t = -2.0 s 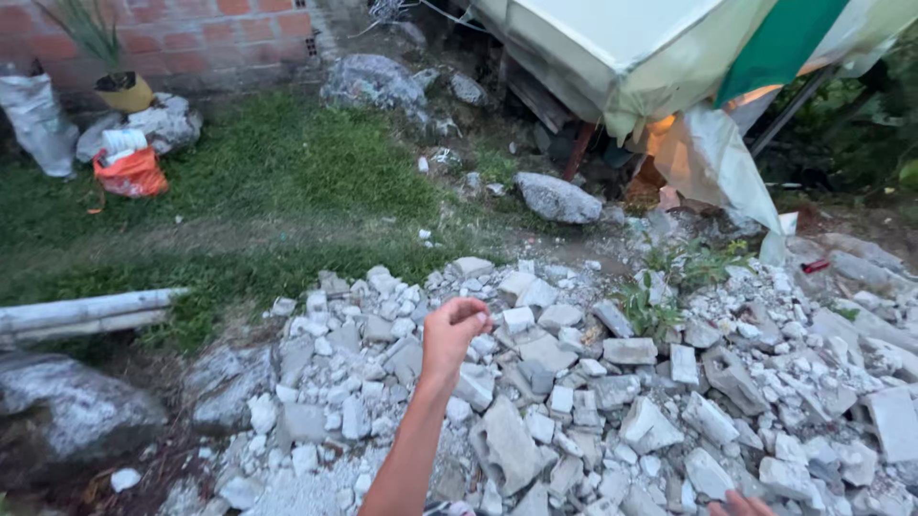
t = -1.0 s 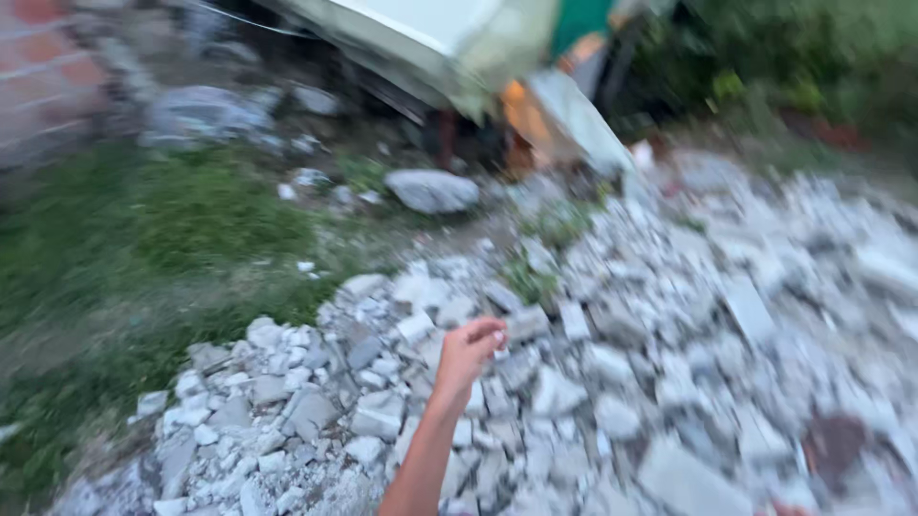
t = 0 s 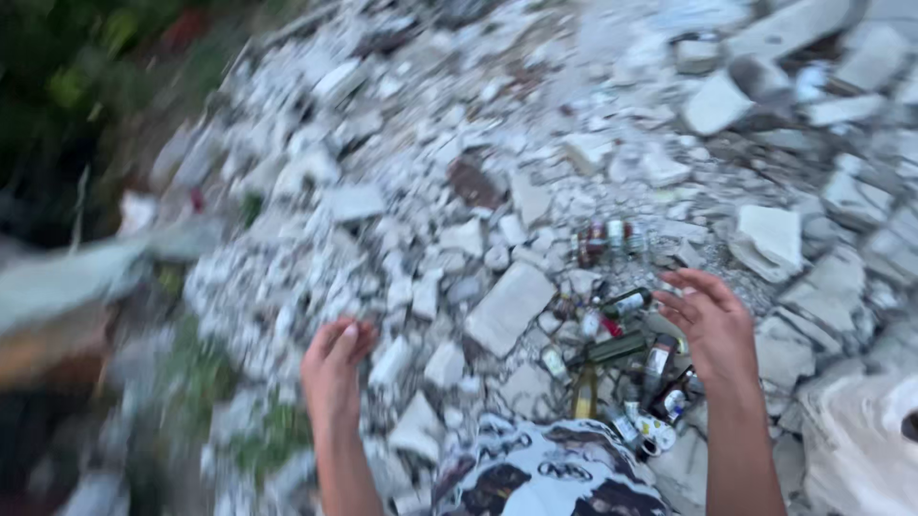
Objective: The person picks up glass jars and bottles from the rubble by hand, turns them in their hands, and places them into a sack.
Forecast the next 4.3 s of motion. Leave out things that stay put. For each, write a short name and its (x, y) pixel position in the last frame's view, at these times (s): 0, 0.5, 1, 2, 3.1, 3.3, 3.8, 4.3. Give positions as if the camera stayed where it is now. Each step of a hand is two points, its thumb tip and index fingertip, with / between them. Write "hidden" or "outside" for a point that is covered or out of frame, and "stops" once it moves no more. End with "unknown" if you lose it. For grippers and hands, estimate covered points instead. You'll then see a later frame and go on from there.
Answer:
left hand: (349, 329)/(351, 322) (366, 250)/(364, 246) (412, 178)/(409, 170) (427, 97)/(433, 100) outside (519, 23)/(522, 26) outside unknown
right hand: (686, 294)/(682, 276) (691, 280)/(691, 264) (669, 251)/(670, 236) (636, 133)/(638, 126) (612, 104)/(620, 102) (621, 133)/(630, 132) (692, 31)/(702, 30) (651, 131)/(663, 143)

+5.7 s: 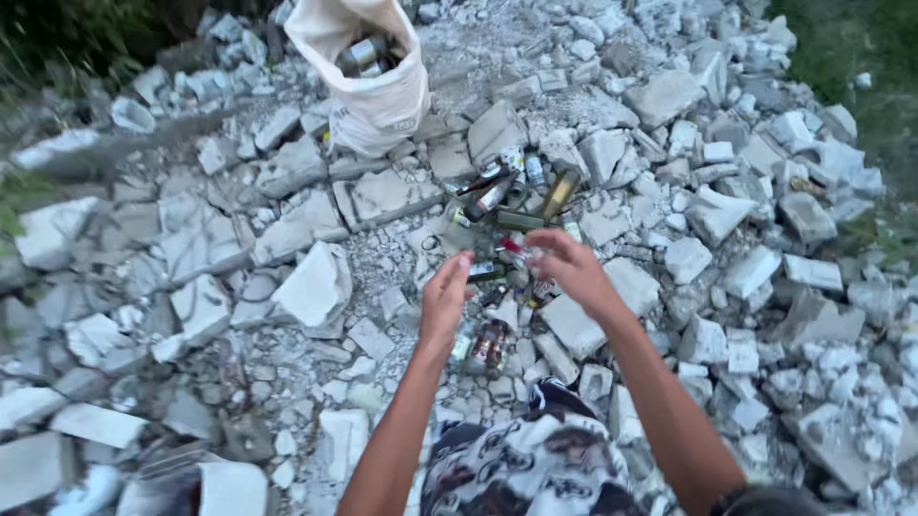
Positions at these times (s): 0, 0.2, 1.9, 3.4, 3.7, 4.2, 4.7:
glass jar with maroon label and brown lid: (483, 344) (483, 344) hidden (847, 56) (858, 20) (861, 21) outside
left hand: (460, 271)/(468, 263) (445, 305)/(441, 299) (494, 321)/(477, 308) (816, 42)/outside outside outside outside
right hand: (540, 274)/(528, 252) (526, 307)/(519, 294) unknown

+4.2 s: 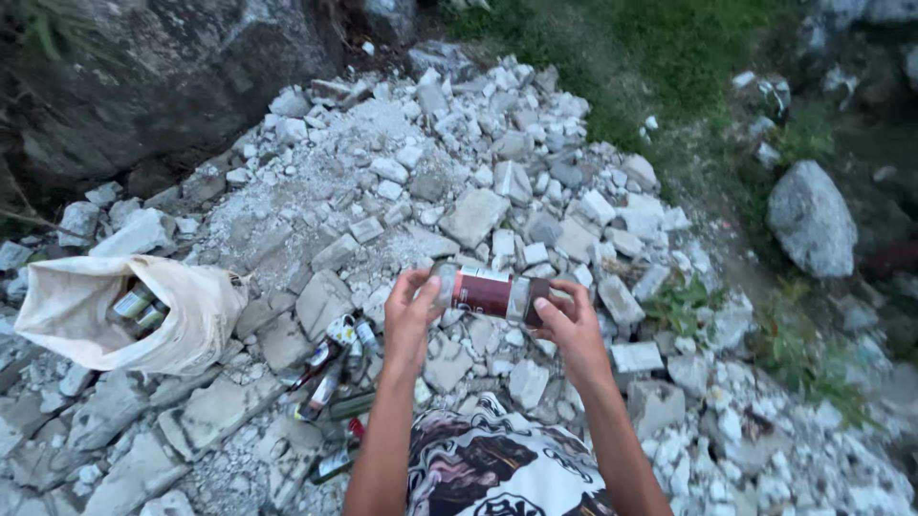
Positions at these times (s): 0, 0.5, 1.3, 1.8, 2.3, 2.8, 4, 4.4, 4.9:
glass jar with maroon label and brown lid: (491, 294) (458, 255) (364, 76) (336, 26) (329, 35) (302, 45) (174, 68) (143, 49) (130, 74)
left hand: (433, 280)/(431, 271) (396, 258)/(400, 255) (318, 110)/(317, 98) (302, 58)/(292, 46) (301, 73)/(293, 70) (279, 83)/(274, 83) (163, 107)/(154, 111) (148, 79)/(140, 83) (150, 97)/(141, 103)
right hand: (544, 304)/(547, 289) (510, 256)/(510, 254) (413, 73)/(413, 68) (379, 20)/(376, 19) (362, 6)/(355, 10) (334, 16)/(329, 24) (188, 36)/(172, 47) (159, 18)/(137, 37) (130, 38)/(111, 65)

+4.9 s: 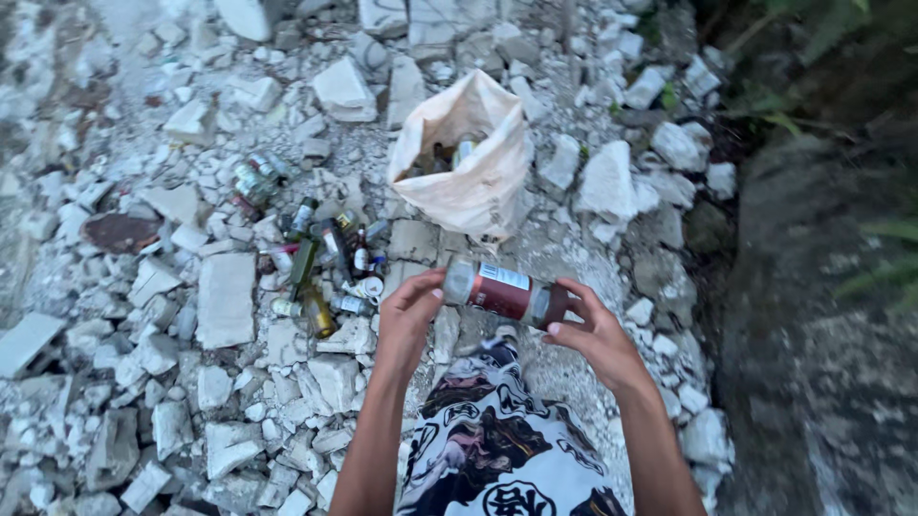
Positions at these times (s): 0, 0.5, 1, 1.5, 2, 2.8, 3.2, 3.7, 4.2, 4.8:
glass jar with maroon label and brown lid: (505, 294) (485, 189) (464, 73) (463, 83) (449, 132) (454, 171) (444, 159) stops
left hand: (438, 294)/(443, 281) (431, 194)/(427, 184) (434, 117)/(418, 111) (471, 111)/(446, 82) (457, 154)/(435, 144) (462, 192)/(446, 188) (475, 146)/(440, 129) (447, 200)/(404, 213) (363, 341)/(322, 377) (235, 400)/(189, 431)
right hand: (550, 327)/(555, 280) (523, 210)/(521, 181) (504, 50)/(499, 33) (470, 73)/(466, 69) (471, 112)/(469, 104) (528, 154)/(528, 148) (549, 166)/(548, 166) (506, 105)/(496, 102) (424, 182)/(411, 179) (307, 232)/(298, 229)

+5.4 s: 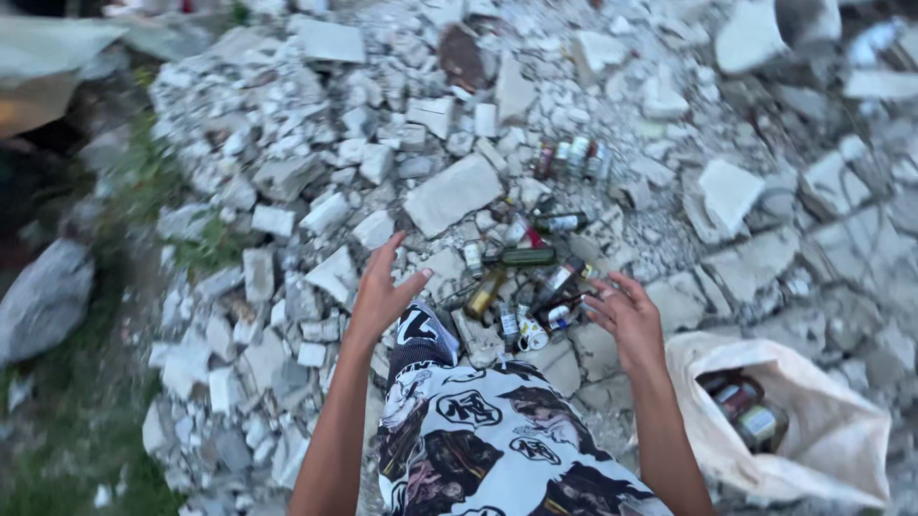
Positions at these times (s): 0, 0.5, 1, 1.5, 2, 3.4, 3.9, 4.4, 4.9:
left hand: (427, 273)/(401, 232) (454, 113)/(453, 72) outside outside outside outside outside outside/(893, 3) (763, 13)/(796, 40)
right hand: (610, 293)/(610, 275) (599, 207)/(611, 201) (604, 141)/(624, 143) (646, 52)/(669, 61) (691, 12)/(714, 34) (754, 44)/(767, 78) (747, 66)/(747, 104) (751, 61)/(749, 102) (654, 75)/(651, 111)

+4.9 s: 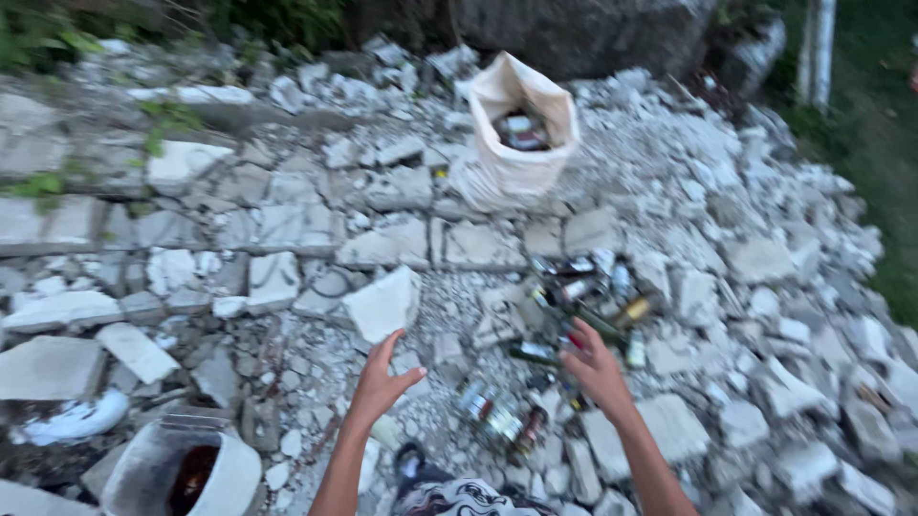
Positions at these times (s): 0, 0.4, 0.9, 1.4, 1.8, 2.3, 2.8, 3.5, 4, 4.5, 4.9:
clear glass jar with pale yellow label: (501, 421) (501, 421) (501, 421) (501, 421) (501, 421) (506, 416) (522, 405) (534, 400) (565, 382) (634, 385) (632, 423)
left hand: (422, 372)/(398, 331) (462, 362)/(447, 316) (469, 369)/(467, 330) (481, 399)/(493, 364) (484, 431)/(507, 398) (479, 438)/(505, 411) (504, 427)/(516, 394) (518, 421)/(527, 385) (542, 406)/(551, 371) (587, 417)/(591, 371) (565, 425)/(570, 386)
right hand: (564, 357)/(578, 322) (567, 374)/(590, 336) (539, 382)/(561, 353) (517, 405)/(542, 379) (505, 429)/(521, 399) (506, 417)/(523, 404) (530, 395)/(538, 387) (541, 398)/(539, 388) (566, 388)/(564, 378) (621, 397)/(615, 381) (622, 434)/(627, 411)

